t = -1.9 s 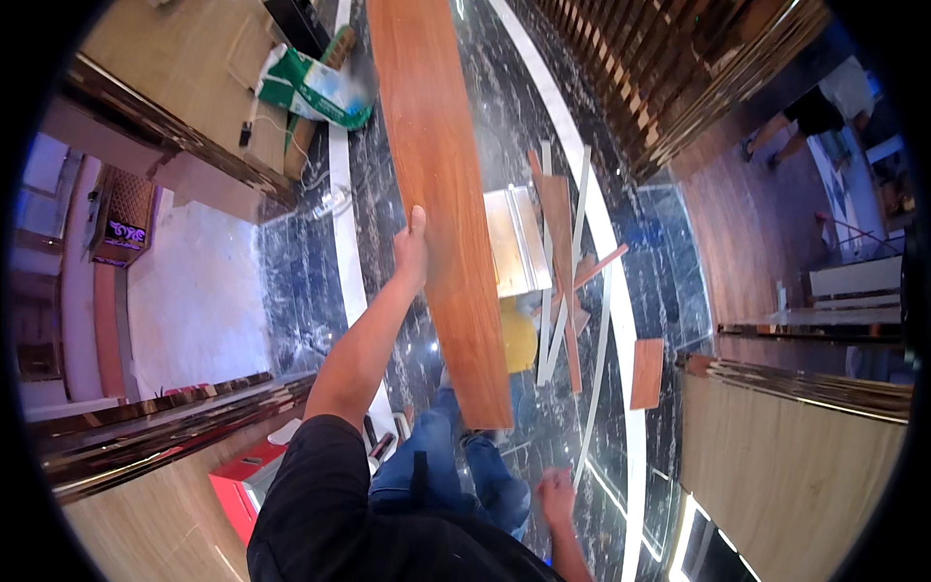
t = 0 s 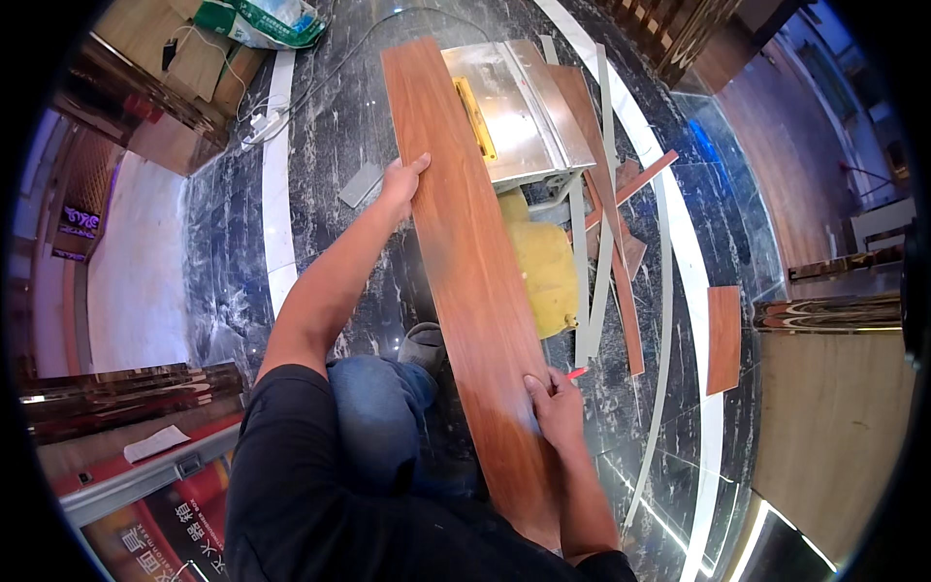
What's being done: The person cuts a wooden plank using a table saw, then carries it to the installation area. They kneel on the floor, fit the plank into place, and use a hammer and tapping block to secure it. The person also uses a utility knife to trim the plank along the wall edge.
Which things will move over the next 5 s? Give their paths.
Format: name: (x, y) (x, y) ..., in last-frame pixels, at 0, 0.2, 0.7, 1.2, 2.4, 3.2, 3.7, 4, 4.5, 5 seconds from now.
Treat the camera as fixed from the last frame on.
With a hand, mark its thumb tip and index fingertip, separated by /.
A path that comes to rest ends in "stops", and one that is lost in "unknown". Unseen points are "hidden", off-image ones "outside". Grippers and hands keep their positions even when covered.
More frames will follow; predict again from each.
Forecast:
long reddish-brown wooden plank: (474, 276) (470, 273) (472, 276) (475, 283) (480, 300) (482, 307) (486, 311) (488, 310) (486, 315) (485, 322)
red marker pen: (576, 374) (572, 376) (573, 390) (576, 406) (579, 435) (581, 449) (582, 458) (582, 462) (585, 467) (584, 471)
left hand: (428, 155)/(426, 158) (429, 157)/(427, 158) (433, 169)/(430, 171) (438, 185)/(437, 184) (447, 218)/(442, 215) (448, 235)/(444, 232) (452, 245)/(446, 243) (453, 251)/(446, 249) (455, 262)/(446, 259) (461, 273)/(449, 268)
right hand: (529, 381)/(537, 373) (526, 383)/(533, 375) (531, 396)/(537, 388) (534, 411)/(541, 401) (541, 441)/(546, 430) (544, 456)/(548, 444) (545, 465)/(550, 452) (546, 468)/(552, 456) (546, 475)/(553, 464) (548, 481)/(554, 474)

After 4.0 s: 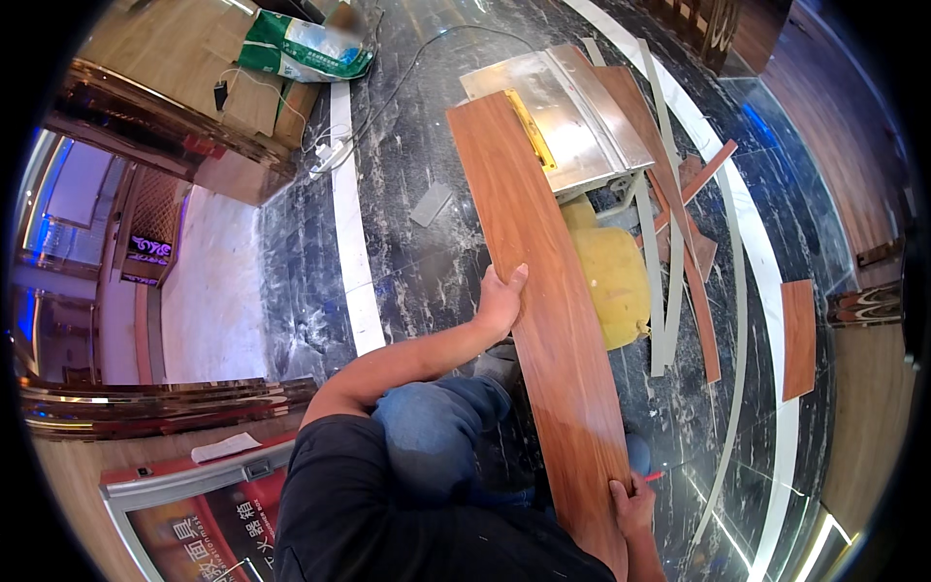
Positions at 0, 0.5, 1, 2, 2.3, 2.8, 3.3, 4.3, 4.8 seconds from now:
long reddish-brown wooden plank: (560, 323) (558, 328) (557, 335) (561, 338) (562, 339) (564, 345) (534, 287) (457, 134) (452, 74)
red marker pen: (652, 477) (654, 482) (653, 487) (652, 497) (654, 499) (655, 503) (647, 380) (573, 293) (724, 308)
left hand: (523, 265)/(517, 264) (525, 276)/(517, 273) (531, 287)/(520, 283) (535, 302)/(526, 295) (536, 306)/(527, 299) (538, 316)/(531, 309) (515, 269)/(522, 262) (472, 223)/(457, 217) (473, 133)/(456, 133)
right hand: (615, 483)/(622, 471) (615, 491)/(622, 479) (616, 497)/(623, 490) (617, 508)/(625, 500) (618, 511)/(625, 506) (619, 514)/(625, 510) (601, 389)/(610, 381) (532, 288)/(547, 273) (701, 313)/(697, 295)

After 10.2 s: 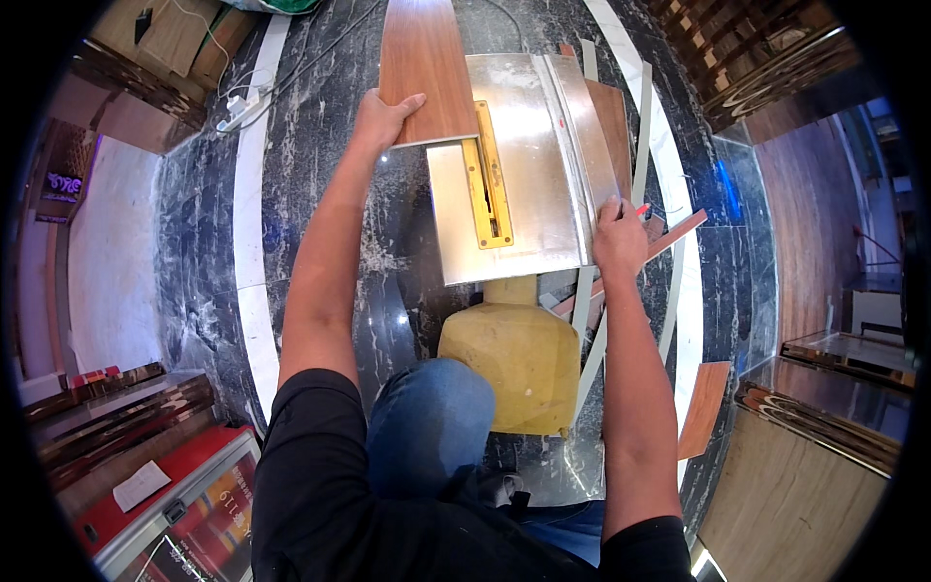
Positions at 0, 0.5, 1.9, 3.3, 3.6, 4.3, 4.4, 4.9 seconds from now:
long reddish-brown wooden plank: (423, 47) (423, 51) (426, 85) (431, 138) (433, 148) (446, 183) (448, 183) (450, 199)
red marker pen: (642, 210) (641, 209) (639, 209) hidden hidden (547, 350) (549, 352) (547, 380)
left hand: (424, 96)/(405, 97) (424, 105)/(400, 104) (428, 167)/(397, 153) (442, 266)/(406, 240) (437, 236)/(411, 216) (440, 210)/(419, 193) (438, 198)/(419, 184) (433, 178)/(417, 172)
right hand: (613, 199)/(616, 207) (613, 200)/(616, 208) (612, 198)/(615, 207) (493, 286)/(497, 288) (495, 298)/(497, 303) (508, 358)/(513, 353) (509, 361)/(513, 356) (512, 388)/(516, 383)

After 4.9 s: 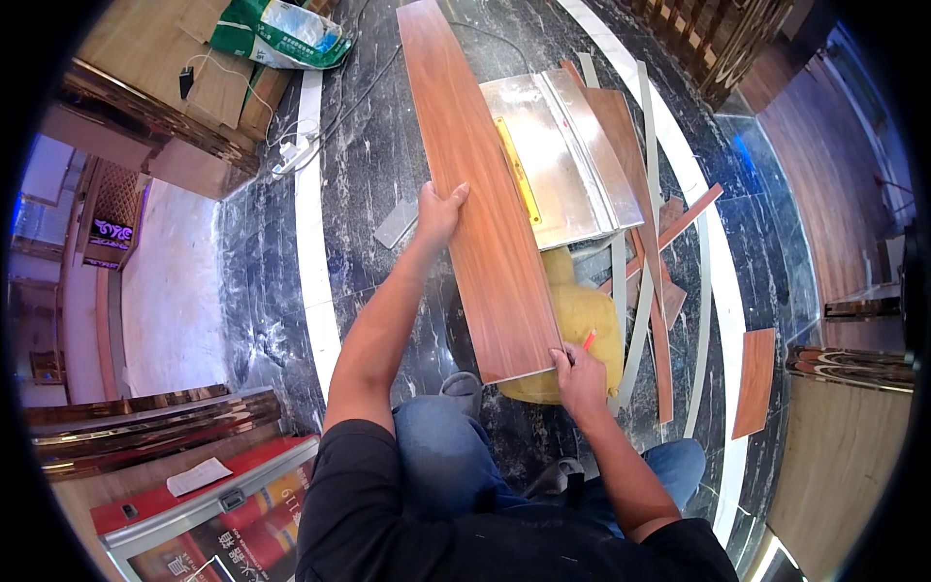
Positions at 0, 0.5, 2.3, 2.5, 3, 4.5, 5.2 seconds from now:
long reddish-brown wooden plank: (483, 196) (477, 206) (490, 245) (488, 247) (495, 269) (509, 314) (512, 335)
red marker pen: (588, 342) (590, 362) (600, 377) (600, 381) (602, 403) (612, 455) (617, 477)
left hand: (467, 184)/(454, 182) (454, 165)/(441, 164) (470, 186)/(454, 182) (469, 190)/(455, 186) (475, 210)/(458, 203) (468, 198)/(455, 199) (479, 230)/(468, 227)
right hand: (557, 352)/(561, 350) (557, 375)/(561, 370) (569, 387)/(570, 387) (567, 388)/(569, 391) (572, 408)/(572, 409) (585, 462)/(584, 461) (590, 485)/(588, 486)

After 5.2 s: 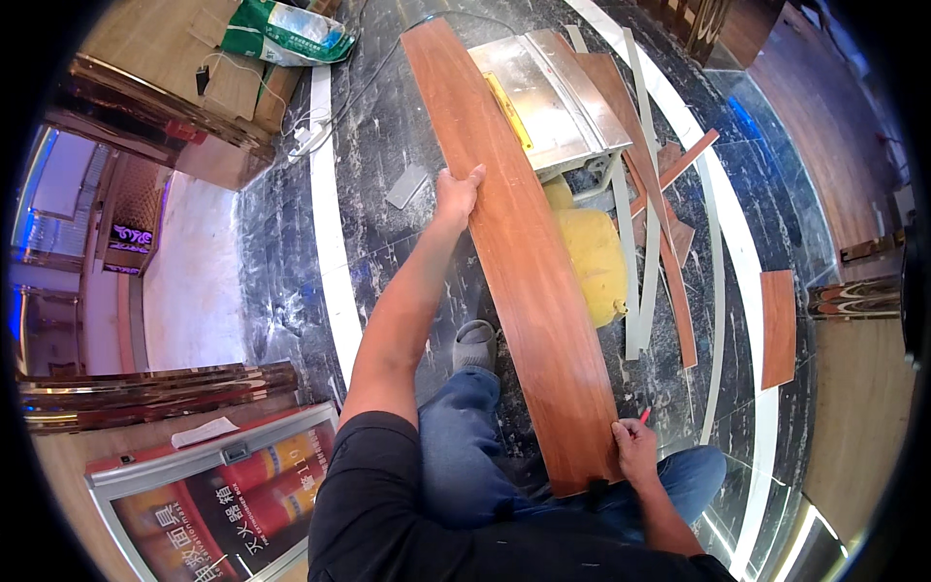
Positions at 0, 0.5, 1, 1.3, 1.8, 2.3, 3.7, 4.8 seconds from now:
long reddish-brown wooden plank: (521, 259) (520, 255) (520, 254) (524, 255) (531, 271) (534, 282) (519, 292) (317, 224)
red marker pen: (644, 416) (643, 417) (640, 408) (644, 421) (647, 436) (649, 446) (654, 467) (767, 363)
left hand: (482, 167)/(473, 168) (474, 144)/(466, 146) (476, 135)/(466, 138) (480, 147)/(471, 149) (481, 158)/(475, 162) (487, 171)/(481, 171) (468, 188)/(468, 186) (220, 242)/(244, 213)
right hand: (615, 426)/(614, 428) (614, 424)/(614, 425) (612, 413)/(611, 416) (615, 428)/(614, 429) (620, 443)/(619, 445) (623, 456)/(622, 457) (625, 479)/(626, 476) (747, 363)/(756, 349)

